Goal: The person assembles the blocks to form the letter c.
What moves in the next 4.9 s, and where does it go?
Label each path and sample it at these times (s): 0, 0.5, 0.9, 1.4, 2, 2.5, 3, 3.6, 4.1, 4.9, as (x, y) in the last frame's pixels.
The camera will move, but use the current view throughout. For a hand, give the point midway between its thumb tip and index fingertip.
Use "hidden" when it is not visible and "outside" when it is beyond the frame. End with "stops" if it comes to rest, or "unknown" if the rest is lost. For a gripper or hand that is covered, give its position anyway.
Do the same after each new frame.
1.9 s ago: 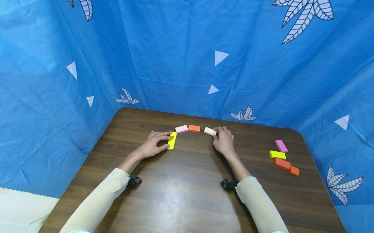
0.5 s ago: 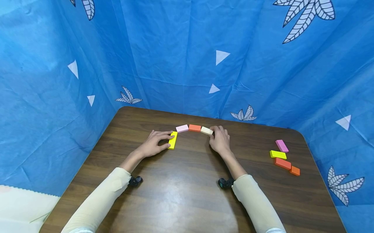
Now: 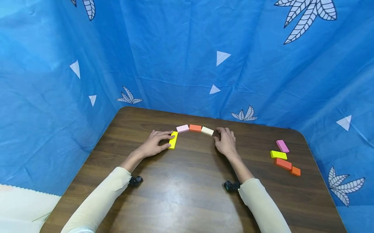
yellow block: (279, 155) (279, 155) (279, 155) (279, 156) (275, 155) (273, 154) (269, 154) (263, 154) (258, 155) (250, 154)
right hand: (216, 134) (250, 144) (272, 152) (282, 157) (280, 159) (278, 158) (273, 157) (266, 158) (261, 159) (253, 157)

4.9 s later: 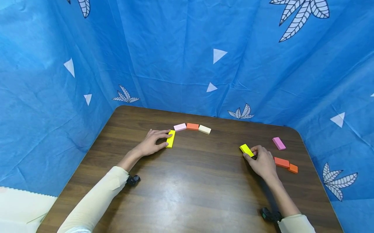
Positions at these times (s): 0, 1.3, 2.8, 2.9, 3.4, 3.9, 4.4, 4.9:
yellow block: (247, 151) (228, 151) (202, 153) (199, 153) (190, 153) (182, 153) (175, 154) (173, 154)
right hand: (249, 154) (231, 155) (202, 157) (200, 157) (190, 157) (182, 157) (175, 158) (172, 159)

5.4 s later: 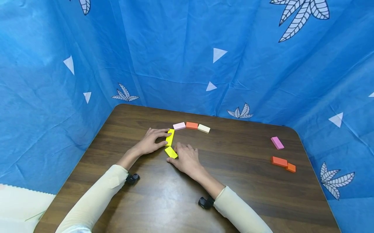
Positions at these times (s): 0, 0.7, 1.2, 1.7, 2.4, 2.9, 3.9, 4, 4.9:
right hand: (170, 157) (174, 155) (198, 153) (225, 156) (268, 160) (282, 164) (285, 166) stops

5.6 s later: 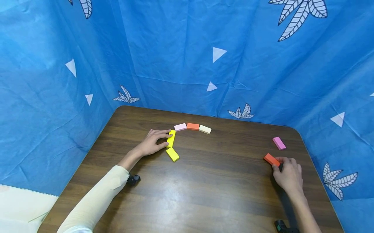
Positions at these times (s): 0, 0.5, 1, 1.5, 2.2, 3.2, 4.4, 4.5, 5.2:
red-orange rectangular block: (272, 161) (265, 161) (258, 160) (251, 160) (242, 161) (227, 162) (208, 159) (207, 160) (196, 160)
right hand: (278, 164) (271, 165) (263, 164) (256, 164) (246, 163) (231, 165) (210, 163) (209, 163) (198, 163)

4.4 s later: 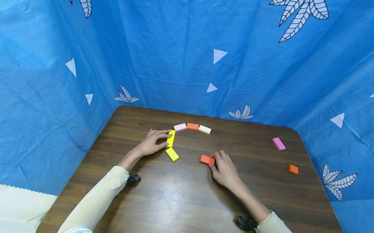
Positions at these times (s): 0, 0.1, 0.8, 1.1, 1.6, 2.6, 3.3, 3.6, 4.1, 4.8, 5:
red-orange rectangular block: (207, 160) (206, 160) (196, 160) (191, 161) (186, 162) stops
right hand: (210, 163) (208, 163) (198, 164) (194, 164) (188, 165) (185, 165) (197, 160) (211, 155) (244, 152) (272, 147) (281, 145)

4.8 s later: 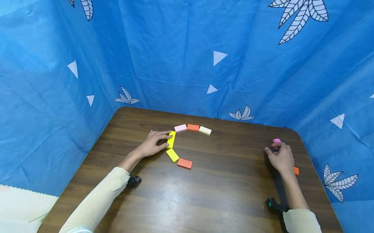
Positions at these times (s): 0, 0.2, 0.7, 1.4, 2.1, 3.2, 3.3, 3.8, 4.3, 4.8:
bright pink block: (278, 142) (279, 144) (279, 145) (279, 146) (277, 148) (264, 149) (263, 149) (256, 153) (247, 155) (238, 156)
right hand: (272, 148) (282, 146) (285, 149) (287, 151) (285, 153) (271, 153) (270, 153) (262, 155) (253, 156) (244, 158)

